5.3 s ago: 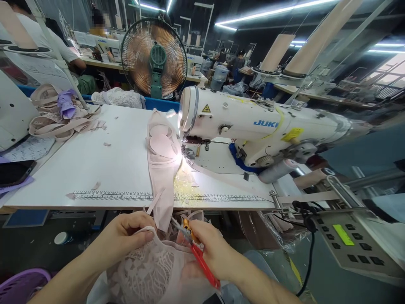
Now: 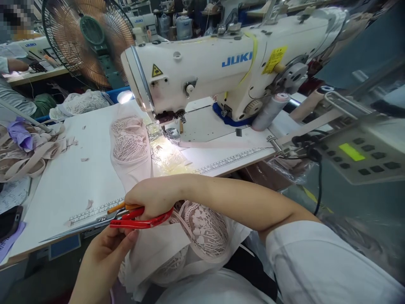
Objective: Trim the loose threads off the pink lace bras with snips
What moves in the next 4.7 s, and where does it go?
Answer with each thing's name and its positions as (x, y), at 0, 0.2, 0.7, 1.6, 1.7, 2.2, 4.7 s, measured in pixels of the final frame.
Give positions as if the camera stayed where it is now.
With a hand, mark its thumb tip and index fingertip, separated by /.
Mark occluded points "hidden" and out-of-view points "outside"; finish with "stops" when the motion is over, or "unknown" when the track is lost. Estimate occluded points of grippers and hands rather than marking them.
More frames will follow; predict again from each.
red and orange handled scissors: (118, 218) (118, 219) (126, 209) (155, 243) (156, 243) (160, 244) (188, 224)
pink lace bra piece: (174, 243) (175, 243) (171, 247) (136, 269) (137, 269) (141, 269) hidden
left hand: (137, 226)/(133, 233) (137, 226)/(132, 233) (139, 226)/(137, 230) (118, 234)/(118, 244) (118, 234)/(119, 246) (121, 239)/(125, 249) unknown
right hand: (140, 220)/(144, 215) (141, 221)/(145, 217) (141, 225)/(147, 212) (151, 270)/(171, 253) (151, 269)/(170, 253) (159, 273)/(173, 250) (188, 236)/(192, 227)

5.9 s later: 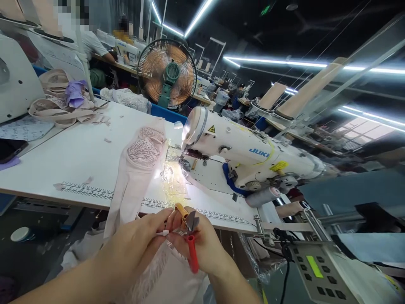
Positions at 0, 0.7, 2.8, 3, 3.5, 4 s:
red and orange handled scissors: (190, 232) (184, 241) (176, 254) (174, 251) (178, 251) (178, 252)
pink lace bra piece: (163, 277) (144, 276) (134, 277) (133, 273) (141, 279) (142, 281)
left hand: (158, 233)/(173, 213) (157, 234)/(144, 245) (153, 234)/(138, 242) (152, 231)/(138, 244) (142, 246)/(145, 254) (147, 250)/(148, 261)
right hand: (169, 239)/(175, 234) (179, 267)/(180, 245) (162, 270)/(181, 262) (164, 263)/(180, 261) (165, 274)/(186, 254) (166, 274)/(190, 254)

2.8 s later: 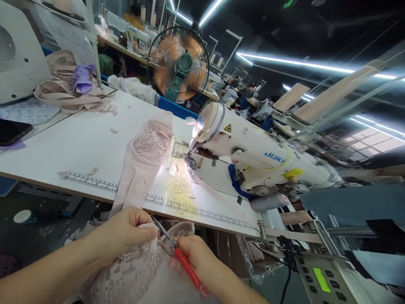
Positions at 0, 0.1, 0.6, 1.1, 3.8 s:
red and orange handled scissors: (180, 253) (178, 251) (183, 251) (183, 252) outside
pink lace bra piece: (139, 277) (138, 272) (146, 280) (147, 282) outside
left hand: (160, 232)/(143, 239) (158, 230)/(143, 242) (149, 245)/(150, 253) (153, 250)/(154, 260) (74, 227)/(70, 224)
right hand: (166, 269)/(185, 262) (167, 262)/(184, 261) (170, 275)/(191, 255) (170, 274)/(196, 255) outside/(214, 301)

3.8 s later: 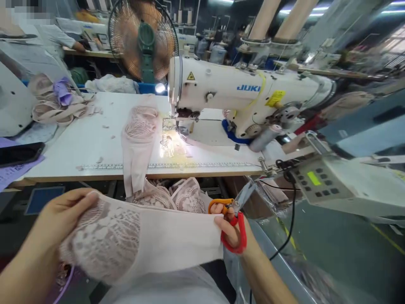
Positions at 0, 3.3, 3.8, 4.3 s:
red and orange handled scissors: (232, 218) (217, 197) (162, 217) (150, 215)
pink lace bra piece: (139, 239) (169, 211) (139, 219) (133, 220)
left hand: (96, 195)/(94, 195) (150, 201)/(152, 197) (109, 250)/(122, 232) unknown
right hand: (217, 219)/(219, 218) (208, 197)/(205, 190) (169, 207)/(165, 212) (161, 209)/(155, 212)

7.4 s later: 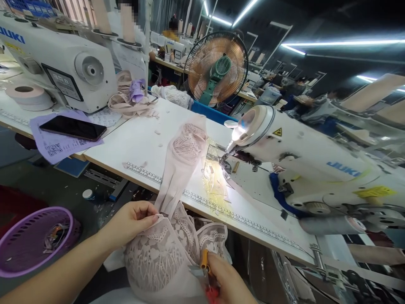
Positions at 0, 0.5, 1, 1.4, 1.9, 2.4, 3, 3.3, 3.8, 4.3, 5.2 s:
red and orange handled scissors: (207, 277) (212, 233) (186, 217) (185, 220) (186, 220) (188, 220) (187, 222) (187, 223) (203, 230) (209, 234) (209, 242)
pink lace bra piece: (161, 263) (166, 254) (168, 248) (168, 251) (168, 250) (169, 252) (169, 254) (170, 255) (175, 254) (176, 254) (180, 259)
left hand: (162, 217)/(157, 222) (170, 214)/(165, 219) (171, 210)/(167, 212) (166, 218)/(166, 220) (168, 216)/(165, 226) (165, 217)/(164, 218) (170, 221)/(171, 224) (173, 222)/(172, 225) (177, 223)/(172, 227) (179, 220)/(173, 213) (179, 225)/(178, 214)
right hand: (207, 284)/(207, 282) (204, 240)/(219, 237) (173, 223)/(182, 220) (177, 227)/(185, 224) (173, 225)/(184, 225) (169, 224)/(180, 220) (170, 226)/(186, 227) (171, 228)/(185, 228) (195, 241)/(213, 234) (203, 244)/(223, 241) (211, 251)/(224, 249)

